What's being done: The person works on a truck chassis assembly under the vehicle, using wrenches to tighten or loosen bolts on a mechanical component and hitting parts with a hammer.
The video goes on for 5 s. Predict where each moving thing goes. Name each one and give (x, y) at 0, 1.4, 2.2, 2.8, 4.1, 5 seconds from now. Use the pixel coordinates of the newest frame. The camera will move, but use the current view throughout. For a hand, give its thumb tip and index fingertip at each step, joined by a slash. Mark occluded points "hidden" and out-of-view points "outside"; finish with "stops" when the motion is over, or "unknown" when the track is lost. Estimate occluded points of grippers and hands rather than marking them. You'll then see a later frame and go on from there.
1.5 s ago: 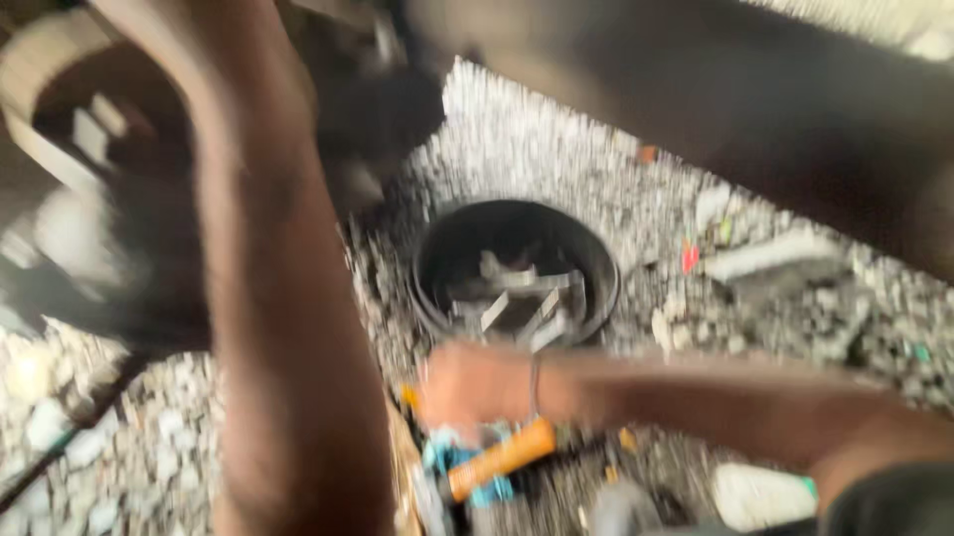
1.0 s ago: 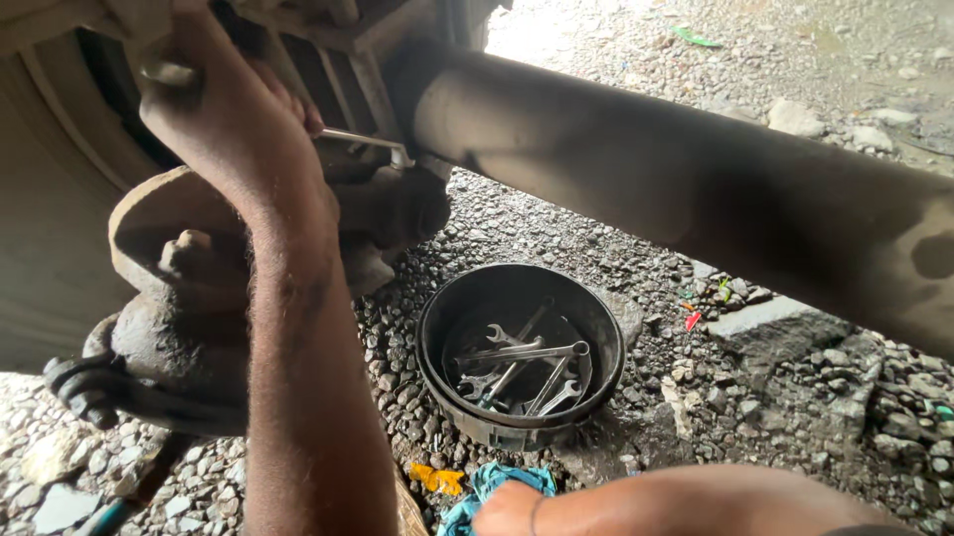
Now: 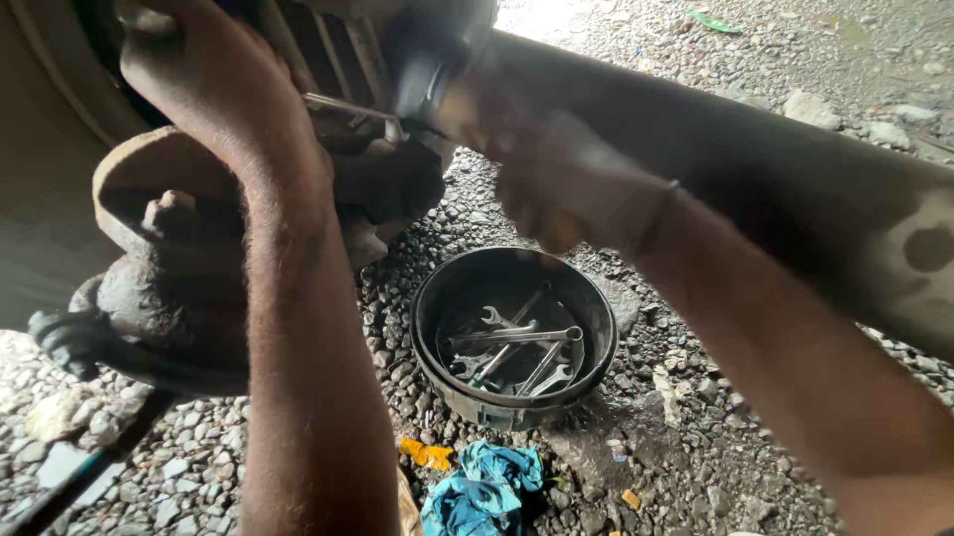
hammer with orange wooden handle: (455, 107) (518, 327) (525, 294) stops
long silver offset ring wrench: (324, 101) hidden (487, 145) (399, 114) (415, 88) (296, 62)
left hand: outside/(231, 37) (453, 55)/(444, 84) (564, 192)/(585, 174) (576, 158)/(600, 134) (589, 165)/(595, 151) (194, 23)/(201, 5)
right hand: (532, 73)/(504, 100) (551, 340)/(561, 323) (452, 163)/(451, 122) (431, 104)/(419, 120) (456, 76)/(438, 115) (380, 105)/(378, 87)

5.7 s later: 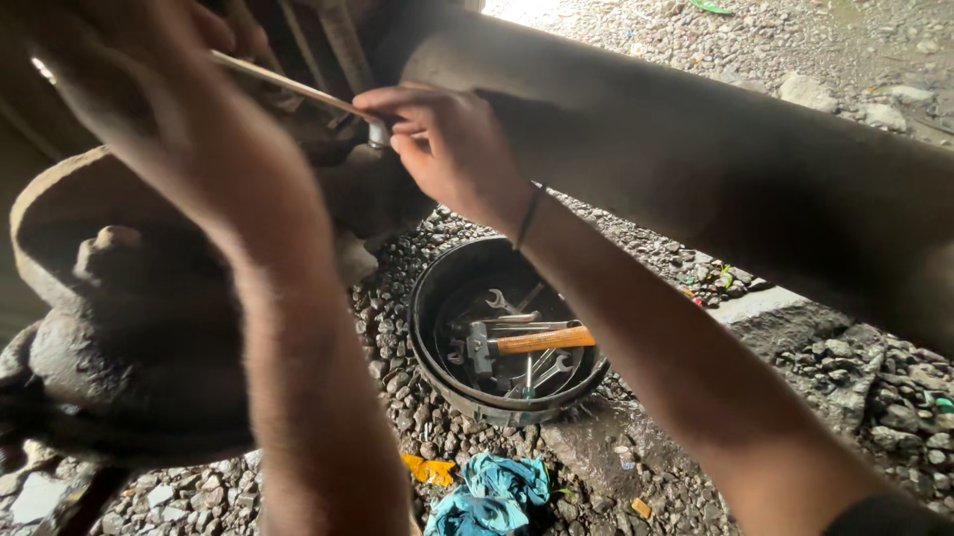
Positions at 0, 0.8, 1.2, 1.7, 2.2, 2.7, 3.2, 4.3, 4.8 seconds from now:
long silver offset ring wrench: (261, 71) (489, 135) (232, 77) (267, 90) (309, 116) (473, 171) (470, 126) (287, 102) (477, 183)
left hand: (212, 54)/outside (595, 181)/(588, 138) (82, 24)/outside (71, 5)/(180, 51) (101, 19)/(186, 35) (574, 145)/(523, 119) (571, 155)/(504, 133) outside/(164, 50) (563, 193)/(541, 155)
right hand: (388, 127)/(352, 96) (397, 105)/(387, 85) (361, 117)/(352, 102) (400, 153)/(380, 123) (393, 147)/(386, 122) (405, 159)/(395, 138) (402, 106)/(407, 86) (382, 138)/(360, 110) (377, 161)/(363, 134)

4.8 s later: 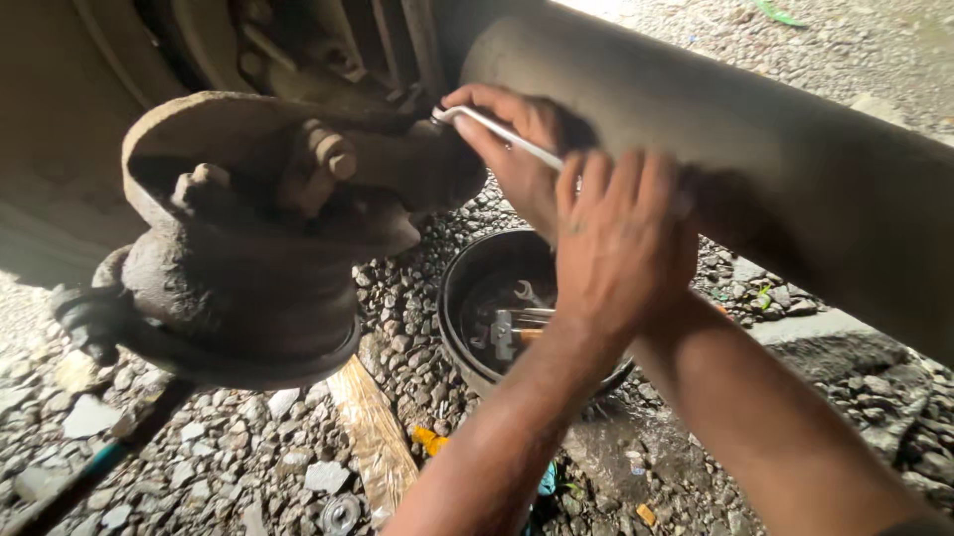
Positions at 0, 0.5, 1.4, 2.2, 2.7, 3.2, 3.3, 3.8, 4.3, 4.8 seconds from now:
long silver offset ring wrench: (549, 158) (426, 9) (373, 66) outside (335, 36) (360, 46) (371, 38) outside (531, 125) (436, 85)
left hand: (633, 177)/(620, 136) (454, 28)/(434, 18) outside outside outside outside outside (483, 34)/outside (668, 171)/(658, 127) (551, 92)/(555, 28)
right hand: (453, 126)/(446, 98) (446, 100)/(444, 74) (442, 100)/(433, 79) (430, 91)/(424, 68) (419, 87)/(407, 70) (428, 87)/(417, 73) (429, 90)/(418, 73) (432, 104)/(424, 85) (443, 107)/(437, 93) (480, 60)/(443, 59)

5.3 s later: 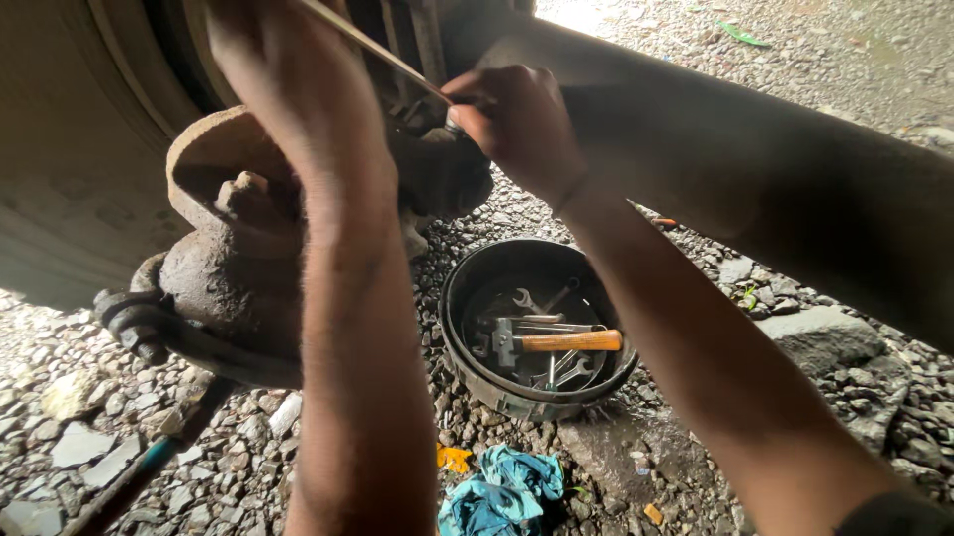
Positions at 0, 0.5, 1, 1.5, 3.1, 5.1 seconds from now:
long silver offset ring wrench: (355, 33) (388, 47) (570, 141) hidden hidden hidden
left hand: outside outside/(340, 2) (708, 184)/(672, 150) (444, 10)/outside (520, 38)/(477, 12) outside
right hand: (449, 103)/(446, 87) (458, 109)/(453, 91) (487, 115)/(477, 101) (466, 94)/(464, 70) (465, 106)/(475, 98) (448, 98)/(465, 94)

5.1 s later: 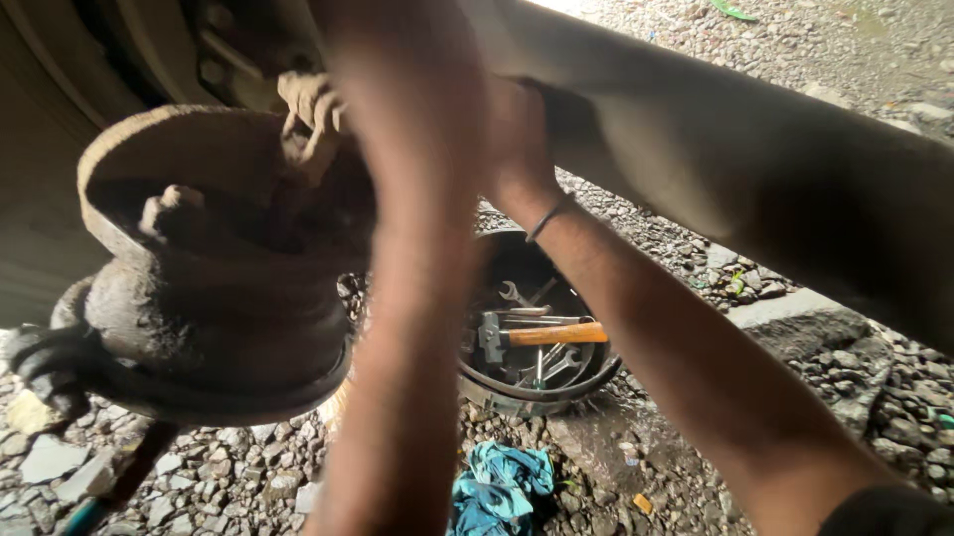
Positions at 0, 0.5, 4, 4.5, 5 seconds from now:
long silver offset ring wrench: hidden (539, 115) (358, 18) (355, 4) (402, 41)
left hand: outside (707, 130)/(652, 100) outside outside outside
right hand: (416, 99)/(434, 95) (448, 110)/(443, 103) (442, 101)/(440, 90) (470, 93)/(461, 89) (454, 101)/(442, 78)

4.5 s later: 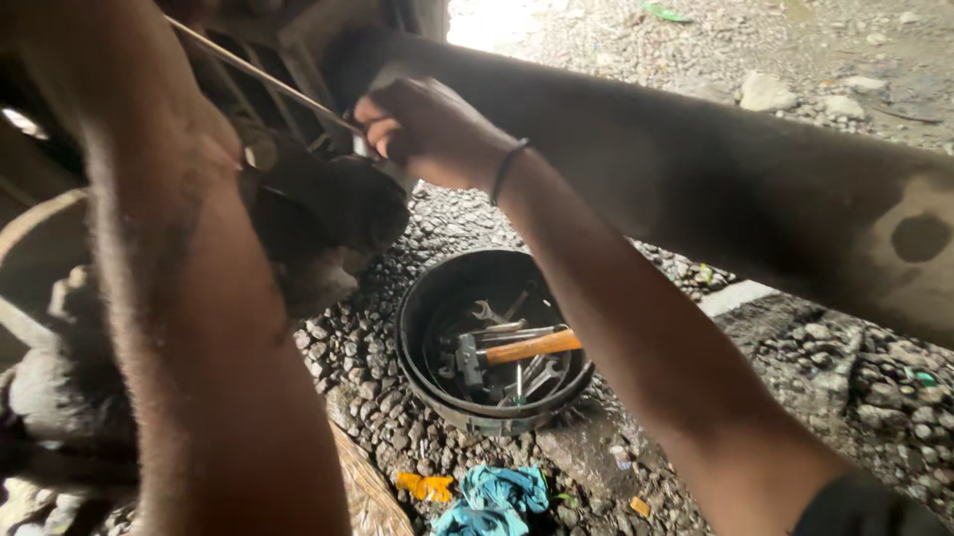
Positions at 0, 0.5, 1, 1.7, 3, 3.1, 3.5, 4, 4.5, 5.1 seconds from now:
long silver offset ring wrench: (246, 67) (301, 94) (470, 145) (362, 56) (356, 126) (369, 156) (483, 177) (438, 159) (383, 135) (372, 166)
left hand: (157, 20)/(144, 9) (221, 37)/(204, 25) (591, 141)/(585, 118) outside/(296, 17) (359, 136)/(359, 134) (358, 143)/(356, 147) (381, 148)/(400, 140) (386, 149)/(400, 137) (368, 135)/(378, 116) (344, 142)/(359, 142)
right hand: (380, 131)/(373, 129) (366, 142)/(349, 122) (364, 156)/(361, 138) (343, 98)/(344, 114) unknown

